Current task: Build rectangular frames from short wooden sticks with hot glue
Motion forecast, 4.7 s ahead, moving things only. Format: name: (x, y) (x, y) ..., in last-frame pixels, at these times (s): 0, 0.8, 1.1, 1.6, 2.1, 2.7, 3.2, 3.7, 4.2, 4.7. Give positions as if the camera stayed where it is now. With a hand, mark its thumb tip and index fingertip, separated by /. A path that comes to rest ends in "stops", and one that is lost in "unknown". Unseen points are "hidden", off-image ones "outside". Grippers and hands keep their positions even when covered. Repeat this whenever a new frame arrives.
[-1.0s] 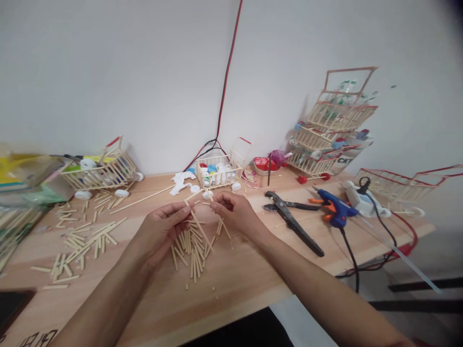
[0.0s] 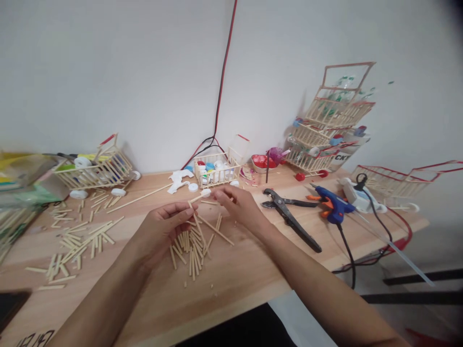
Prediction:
L-shaped wooden stick frame piece: (197, 220) (202, 225) (201, 226) (200, 225) (200, 228) (200, 226) (203, 226) (198, 230) stops
right hand: (216, 194)/(211, 199) (212, 200)/(212, 204) (210, 201)/(211, 208) (210, 201)/(213, 211) (209, 203)/(210, 209) (209, 203)/(210, 209) (210, 202)/(212, 209) (211, 199)/(206, 210) (209, 203)/(212, 214) (211, 200)/(214, 212)

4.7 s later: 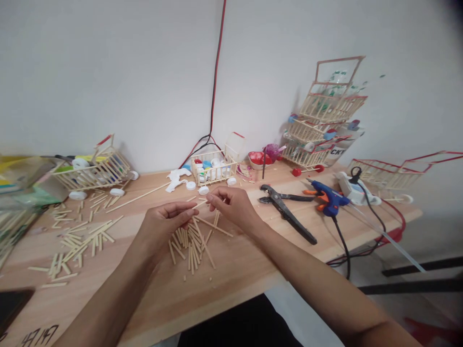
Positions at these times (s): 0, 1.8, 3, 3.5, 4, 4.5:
blue hot glue gun: (330, 199) hidden (228, 179) (224, 184) stops
L-shaped wooden stick frame piece: (195, 224) (197, 225) (178, 212) (180, 214) stops
left hand: (198, 211)/(195, 204) (196, 211)/(193, 205) (175, 200)/(173, 194) (178, 202)/(178, 198) stops

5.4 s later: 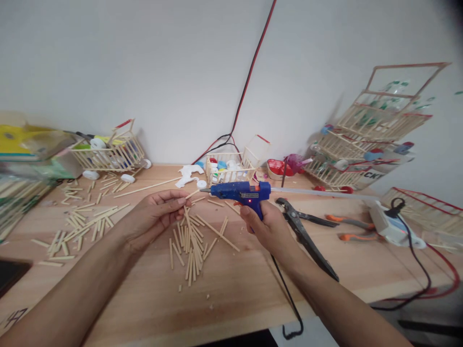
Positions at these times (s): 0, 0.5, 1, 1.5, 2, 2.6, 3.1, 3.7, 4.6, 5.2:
blue hot glue gun: (243, 194) (243, 194) (244, 194) (244, 194) (244, 193) (253, 184) (278, 229) (375, 224) (365, 228) (360, 230)
left hand: (187, 202)/(188, 198) (188, 201)/(188, 197) (188, 202)/(189, 198) (187, 202)/(187, 198) (188, 203)/(188, 198) (190, 206)/(189, 201) (189, 205)/(188, 197) (184, 198)/(181, 190) (184, 201)/(186, 192) (183, 201)/(184, 192)
right hand: (241, 206)/(239, 211) (241, 206)/(239, 213) (241, 206)/(240, 213) (241, 206)/(241, 213) (242, 206)/(242, 214) (259, 188)/(245, 205) (284, 245)/(277, 251) (368, 226)/(367, 222) unknown

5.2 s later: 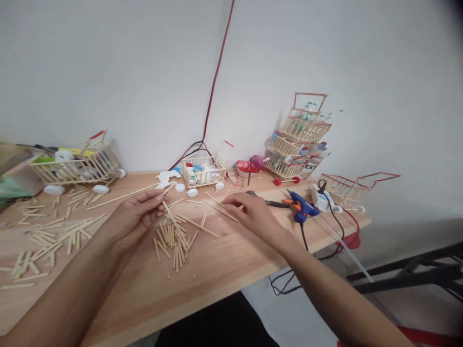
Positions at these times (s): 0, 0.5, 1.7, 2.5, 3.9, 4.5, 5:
single wooden stick: (199, 227) (193, 218) (203, 212) stops
left hand: (165, 201)/(165, 194) (166, 199)/(165, 194) (176, 200)/(174, 198) stops
right hand: (229, 207)/(225, 207) (195, 217)/(196, 219) (196, 203)/(198, 206) stops

